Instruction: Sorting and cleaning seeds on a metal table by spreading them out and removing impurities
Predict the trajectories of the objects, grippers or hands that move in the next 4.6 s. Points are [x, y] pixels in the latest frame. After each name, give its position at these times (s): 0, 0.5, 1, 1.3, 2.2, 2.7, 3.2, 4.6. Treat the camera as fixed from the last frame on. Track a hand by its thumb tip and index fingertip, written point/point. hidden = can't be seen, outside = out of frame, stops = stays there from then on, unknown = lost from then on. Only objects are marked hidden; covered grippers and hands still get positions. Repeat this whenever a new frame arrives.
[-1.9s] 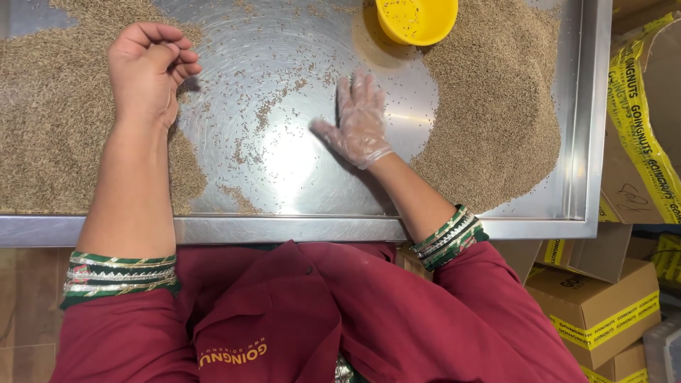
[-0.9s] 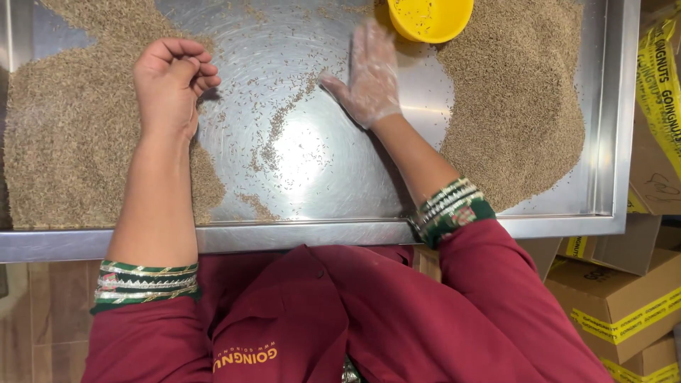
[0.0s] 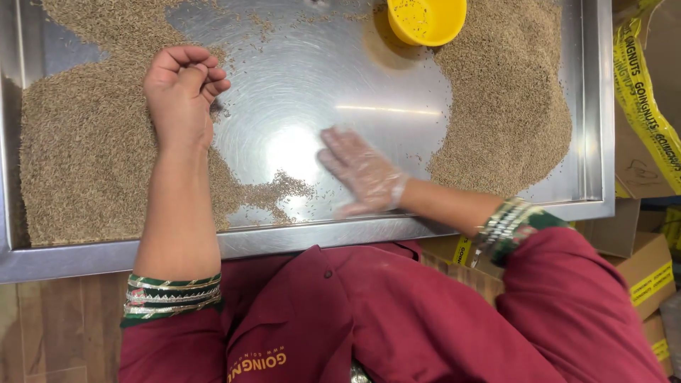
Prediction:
small batch of brown seeds: hidden hidden hidden hidden [422, 89] [419, 101] [342, 120] [373, 114]
left hand: [206, 67]/[203, 55] [201, 65]/[197, 50] [210, 66]/[207, 54] [214, 70]/[210, 59] [210, 72]/[208, 60] [212, 73]/[212, 62] [210, 71]/[208, 61] [222, 85]/[223, 76]
right hand: [333, 220]/[319, 155] [240, 186]/[230, 118] [391, 173]/[411, 117] [449, 132]/[488, 88] [419, 77]/[410, 68] [424, 93]/[412, 83] [418, 95]/[411, 106] [334, 212]/[313, 212]

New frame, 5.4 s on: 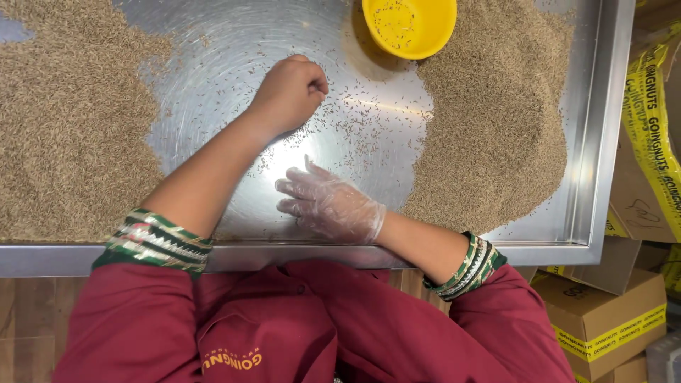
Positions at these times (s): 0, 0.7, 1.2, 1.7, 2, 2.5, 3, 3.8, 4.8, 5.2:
small batch of brown seeds: [343, 115] [343, 115] [343, 115] [279, 108] [274, 108] [273, 109] [345, 99] [270, 111] [256, 118] [268, 116]
left hand: [317, 93]/[324, 96] [305, 84]/[319, 90] [192, 69]/[180, 57] [165, 65]/[157, 50] [166, 64]/[160, 50] [159, 62]/[152, 47] outside [48, 4]/outside [118, 29]/[24, 5] [244, 99]/[251, 69]
right hand: [298, 217]/[283, 205] [302, 212]/[285, 206] [358, 147]/[361, 153] [293, 167]/[292, 122] [281, 193]/[270, 154] [291, 194]/[281, 147] [295, 190]/[296, 132] [291, 193]/[279, 147] [298, 193]/[294, 122] [323, 152]/[335, 95]

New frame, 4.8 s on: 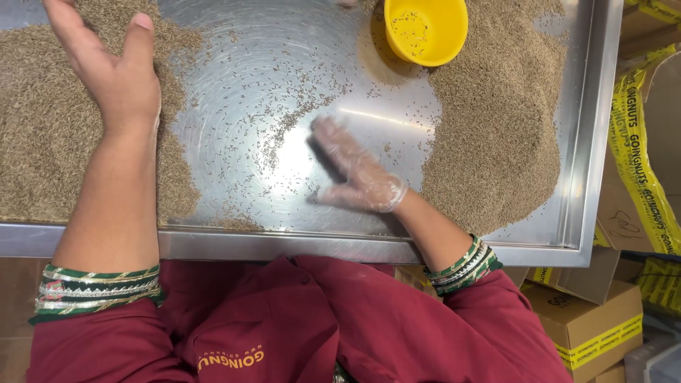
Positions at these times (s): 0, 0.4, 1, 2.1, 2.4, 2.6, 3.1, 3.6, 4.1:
small batch of brown seeds: [289, 119] [291, 118] [291, 116] [255, 173] [226, 174] hidden hidden hidden hidden
small batch of brown seeds: hidden hidden hidden hidden hidden hidden hidden [500, 133] [422, 99]
left hand: [142, 21]/outside [272, 100]/[281, 71] [257, 81]/outside [207, 32]/outside [208, 30]/outside [196, 28]/outside [221, 34]/outside [229, 46]/outside [217, 49]/outside
right hand: [318, 196]/[319, 126] [338, 157]/[353, 103] [353, 127]/[394, 84] [345, 226]/[343, 151] [247, 223]/[243, 158] [182, 221]/[165, 144] [387, 126]/[429, 88] [486, 134]/[488, 128] [416, 84]/[410, 74]

